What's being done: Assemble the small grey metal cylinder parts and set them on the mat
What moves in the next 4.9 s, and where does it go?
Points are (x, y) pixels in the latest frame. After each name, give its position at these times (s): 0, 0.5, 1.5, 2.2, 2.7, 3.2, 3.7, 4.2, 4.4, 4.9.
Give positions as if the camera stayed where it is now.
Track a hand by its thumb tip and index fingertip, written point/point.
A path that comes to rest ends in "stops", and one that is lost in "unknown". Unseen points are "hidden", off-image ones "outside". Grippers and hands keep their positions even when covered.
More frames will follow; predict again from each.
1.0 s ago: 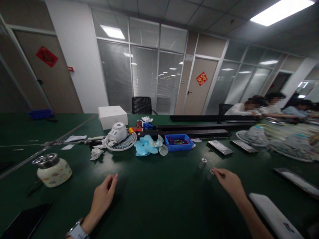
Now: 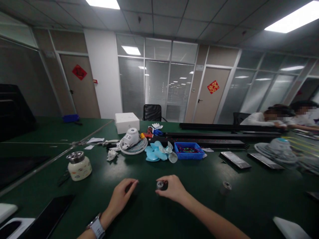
grey metal cylinder: (160, 186) (162, 186) (167, 186) (216, 175) stops
grey metal cylinder: (226, 189) (226, 189) (226, 189) (226, 189) (226, 189) (226, 189) (226, 189) (226, 189) (226, 189) (196, 182)
tiny dark metal insert: hidden hidden (142, 189) (142, 189) (142, 189) (161, 175) (216, 171) hidden hidden hidden
left hand: (137, 183)/(139, 184) (162, 182)/(163, 178) (138, 180)/(139, 179) (137, 179)/(137, 179) (132, 176)/(134, 178) (133, 177)/(134, 179) (134, 177)/(134, 179) stops
right hand: (158, 193)/(157, 182) (158, 195)/(158, 186) (164, 187)/(164, 182) (216, 179)/(215, 174) (160, 183)/(159, 173) (165, 176)/(162, 174) (218, 171)/(216, 172) (218, 171)/(216, 172) (222, 176)/(221, 169) (194, 188)/(192, 178)

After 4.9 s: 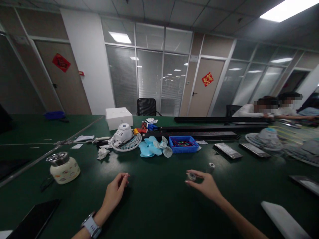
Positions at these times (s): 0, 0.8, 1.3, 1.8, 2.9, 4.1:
grey metal cylinder: (191, 177) (154, 182) (153, 183) (212, 178) (216, 179) (216, 179)
left hand: (128, 177)/(129, 178) (156, 179)/(156, 173) (138, 188)/(138, 175) (125, 174)/(126, 174) stops
right hand: (189, 182)/(187, 172) (150, 189)/(150, 177) (149, 189)/(149, 178) (208, 180)/(209, 173) (139, 187)/(137, 186) (218, 175)/(218, 170)

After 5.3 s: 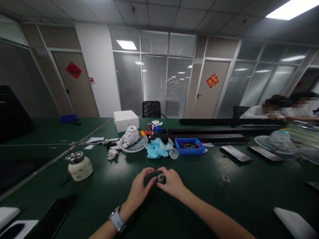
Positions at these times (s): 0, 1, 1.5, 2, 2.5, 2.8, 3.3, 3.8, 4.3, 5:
grey metal cylinder: (161, 179) (198, 172) (213, 169) stops
grey metal cylinder: (224, 181) (224, 181) (224, 181) (224, 181) (224, 181) (224, 181) (224, 181) (216, 181) (155, 185) (152, 185)
tiny dark metal insert: hidden hidden (141, 186) (141, 186) (208, 160) (214, 164) hidden hidden hidden hidden
left hand: (153, 178)/(153, 170) (143, 182)/(142, 172) (133, 173)/(135, 172) (131, 172)/(132, 173) (132, 172)/(133, 173) (133, 172)/(133, 173) (133, 173)/(133, 173) (135, 174)/(135, 174) (151, 186)/(156, 179) (144, 187)/(144, 174)

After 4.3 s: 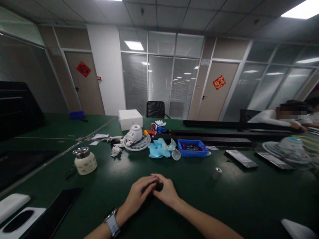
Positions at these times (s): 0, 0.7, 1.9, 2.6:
grey metal cylinder: (156, 185) (154, 184) (221, 184) (221, 184)
tiny dark metal insert: hidden hidden (145, 185) (221, 179)
left hand: (153, 185)/(157, 178) (145, 186)/(146, 173) (133, 171)/(132, 171) (135, 171)/(134, 172)
right hand: (153, 190)/(151, 174) (150, 193)/(151, 179) (152, 194)/(152, 181) (226, 182)/(222, 177)

